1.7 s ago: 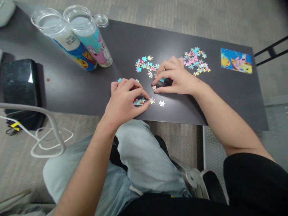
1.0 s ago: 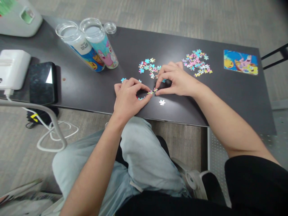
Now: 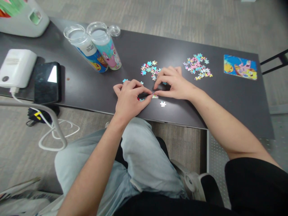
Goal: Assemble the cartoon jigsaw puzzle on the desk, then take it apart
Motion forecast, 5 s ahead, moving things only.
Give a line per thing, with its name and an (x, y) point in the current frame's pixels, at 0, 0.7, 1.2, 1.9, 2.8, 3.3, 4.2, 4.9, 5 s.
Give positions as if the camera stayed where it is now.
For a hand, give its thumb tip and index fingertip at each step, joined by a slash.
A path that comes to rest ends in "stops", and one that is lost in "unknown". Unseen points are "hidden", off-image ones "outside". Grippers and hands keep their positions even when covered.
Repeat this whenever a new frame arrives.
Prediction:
left hand: (150, 95)/(151, 96) (137, 83)/(142, 82) (136, 80)/(145, 76) (141, 80)/(143, 73) (146, 84)/(146, 74) (127, 75)/(126, 70) (138, 78)/(135, 75) (137, 77)/(137, 76) (137, 77)/(138, 75)
right hand: (153, 94)/(154, 91) (153, 92)/(153, 85) (159, 79)/(158, 78) (158, 78)/(157, 78) (158, 78)/(157, 77) (160, 77)/(157, 73) (160, 76)/(157, 72) (154, 84)/(150, 78) (155, 82)/(151, 76)

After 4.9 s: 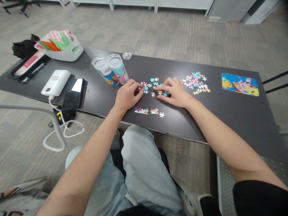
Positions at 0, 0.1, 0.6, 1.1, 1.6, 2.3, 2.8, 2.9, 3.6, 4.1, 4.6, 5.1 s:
pale pink edge puzzle piece: (160, 92) (159, 92) (156, 95) (156, 97) (156, 101) (151, 108) (151, 111) (151, 111) (152, 111) (152, 111) (151, 112) (148, 112)
left hand: (141, 90)/(142, 90) (142, 90)/(143, 89) (141, 91)/(143, 88) (141, 91)/(143, 89) (140, 93)/(142, 91) (145, 112)/(142, 100) (151, 114)/(147, 107) (152, 114)/(149, 109) (152, 114)/(149, 110) (151, 113)/(152, 110) (149, 114)/(152, 114) (144, 109)/(147, 104)
right hand: (157, 97)/(153, 91) (157, 94)/(154, 90) (158, 96)/(158, 96) (157, 99)/(158, 96) (157, 103)/(158, 100) (150, 110)/(149, 107) (151, 112)/(154, 109) (151, 113)/(154, 110) (151, 114)/(154, 108) (152, 108)/(156, 106) (158, 89)/(162, 91) (161, 78)/(159, 75)

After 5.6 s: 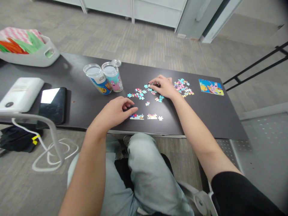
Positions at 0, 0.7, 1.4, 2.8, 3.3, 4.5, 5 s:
cream patterned edge puzzle piece: (151, 87) (151, 87) (147, 106) (144, 116) (147, 117) stops
left hand: (139, 109)/(134, 108) (140, 119)/(137, 114) (143, 116)/(139, 115) (145, 117)/(140, 111) (145, 117)/(139, 112) (148, 116)/(139, 111) (149, 116)/(139, 111)
right hand: (150, 87)/(149, 86) (150, 90)/(151, 88) (145, 112)/(149, 105) (146, 119)/(145, 113) (150, 122)/(148, 111) (148, 121)/(148, 111) (149, 117)/(148, 111)

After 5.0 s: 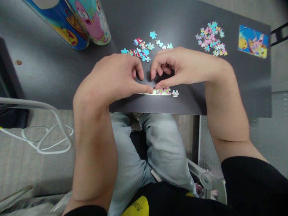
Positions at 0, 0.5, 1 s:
right hand: (156, 91)/(155, 81) (167, 53)/(175, 52) (172, 100)/(174, 92)

